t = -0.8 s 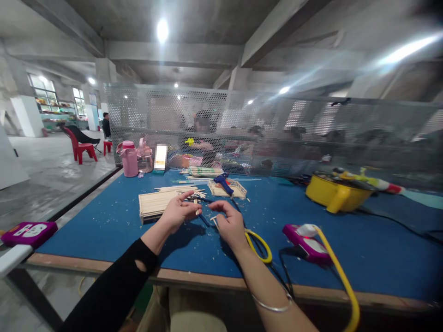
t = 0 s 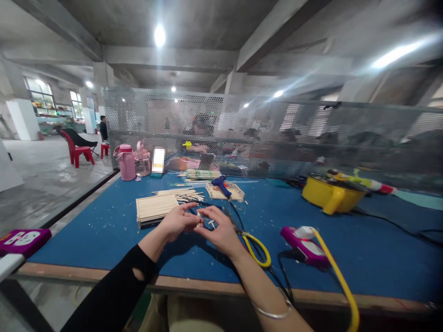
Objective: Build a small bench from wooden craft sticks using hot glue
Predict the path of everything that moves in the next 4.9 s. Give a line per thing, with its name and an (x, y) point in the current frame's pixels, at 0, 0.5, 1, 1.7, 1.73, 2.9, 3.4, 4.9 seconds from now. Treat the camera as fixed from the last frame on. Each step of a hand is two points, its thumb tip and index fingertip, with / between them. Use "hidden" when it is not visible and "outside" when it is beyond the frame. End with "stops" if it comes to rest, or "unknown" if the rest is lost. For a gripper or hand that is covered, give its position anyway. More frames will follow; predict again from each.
scissors with red and yellow handles: (251, 244) (251, 244) (235, 234) (226, 226) (225, 225) (227, 228) stops
left hand: (204, 216)/(199, 204) (206, 218)/(205, 219) (202, 211)/(199, 213) (207, 220)/(205, 219) stops
right hand: (196, 226)/(195, 212) (197, 224)/(196, 211) (236, 237)/(238, 236) (228, 232)/(216, 215) (226, 232)/(216, 215) (229, 228)/(217, 220) (227, 228)/(217, 218) (225, 232)/(212, 220)

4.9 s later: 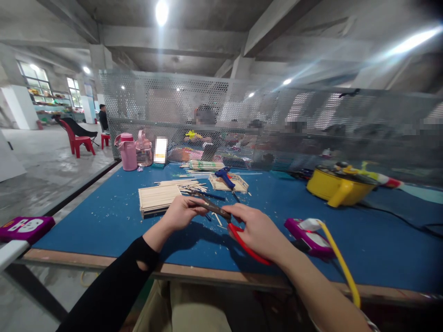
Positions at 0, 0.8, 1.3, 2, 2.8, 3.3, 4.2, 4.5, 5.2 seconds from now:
scissors with red and yellow handles: (232, 221) (231, 222) (230, 222) (230, 223) (227, 217) (231, 216) (222, 196) (220, 201) (219, 202)
left hand: (206, 211)/(210, 213) (206, 210)/(209, 213) (208, 211)/(210, 213) (208, 212)/(212, 213) (210, 205)/(207, 208) (205, 199)/(200, 201) (209, 202)/(204, 203) (213, 211)/(205, 216) (204, 196)/(201, 196)
right hand: (231, 224)/(217, 212) (230, 223)/(218, 213) (229, 226)/(218, 215) (227, 227)/(216, 214) (218, 218)/(212, 206) (224, 214)/(226, 207) (206, 194)/(211, 186) (204, 201)/(207, 190) (202, 200)/(208, 193)

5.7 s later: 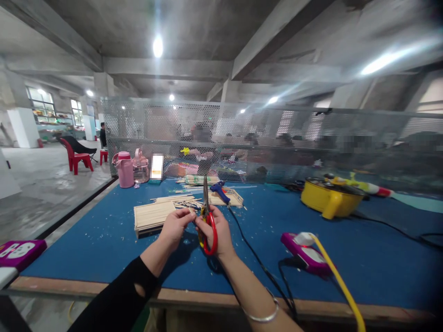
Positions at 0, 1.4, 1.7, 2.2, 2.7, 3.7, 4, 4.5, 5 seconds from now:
scissors with red and yellow handles: (208, 220) (232, 237) (241, 241) stops
craft stick bench: (153, 219) (153, 219) (153, 219) (153, 219) (160, 217) (178, 232) stops
short wooden stick: (192, 213) (184, 205) (123, 198) (138, 202) (152, 202) (180, 201) (162, 197) (156, 207) (155, 208)
short wooden stick: hidden hidden hidden hidden hidden (184, 202) (203, 200) (199, 207) (201, 209)
dark blue pen: (197, 231) (197, 231) (193, 222) (203, 220) (210, 219) hidden hidden hidden hidden
left hand: (198, 214)/(196, 215) (188, 205)/(183, 199) (128, 196)/(123, 191) (146, 201)/(141, 198) (151, 204)/(146, 201) (185, 210)/(187, 197) (169, 197)/(167, 192) (160, 206)/(159, 202) (159, 210)/(160, 203)
right hand: (193, 218)/(202, 208) (232, 232)/(234, 232) (198, 231)/(201, 230) (203, 215)/(204, 218) (185, 227)/(176, 203) (182, 205)/(179, 209) (201, 195)/(200, 198) (199, 204)/(201, 206) (200, 204)/(202, 206)

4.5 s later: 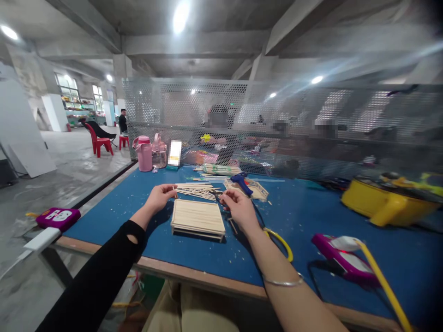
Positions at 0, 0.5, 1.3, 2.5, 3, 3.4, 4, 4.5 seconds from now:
right hand: (221, 194)/(223, 196) (223, 194)/(224, 197) (218, 200)/(216, 200) stops

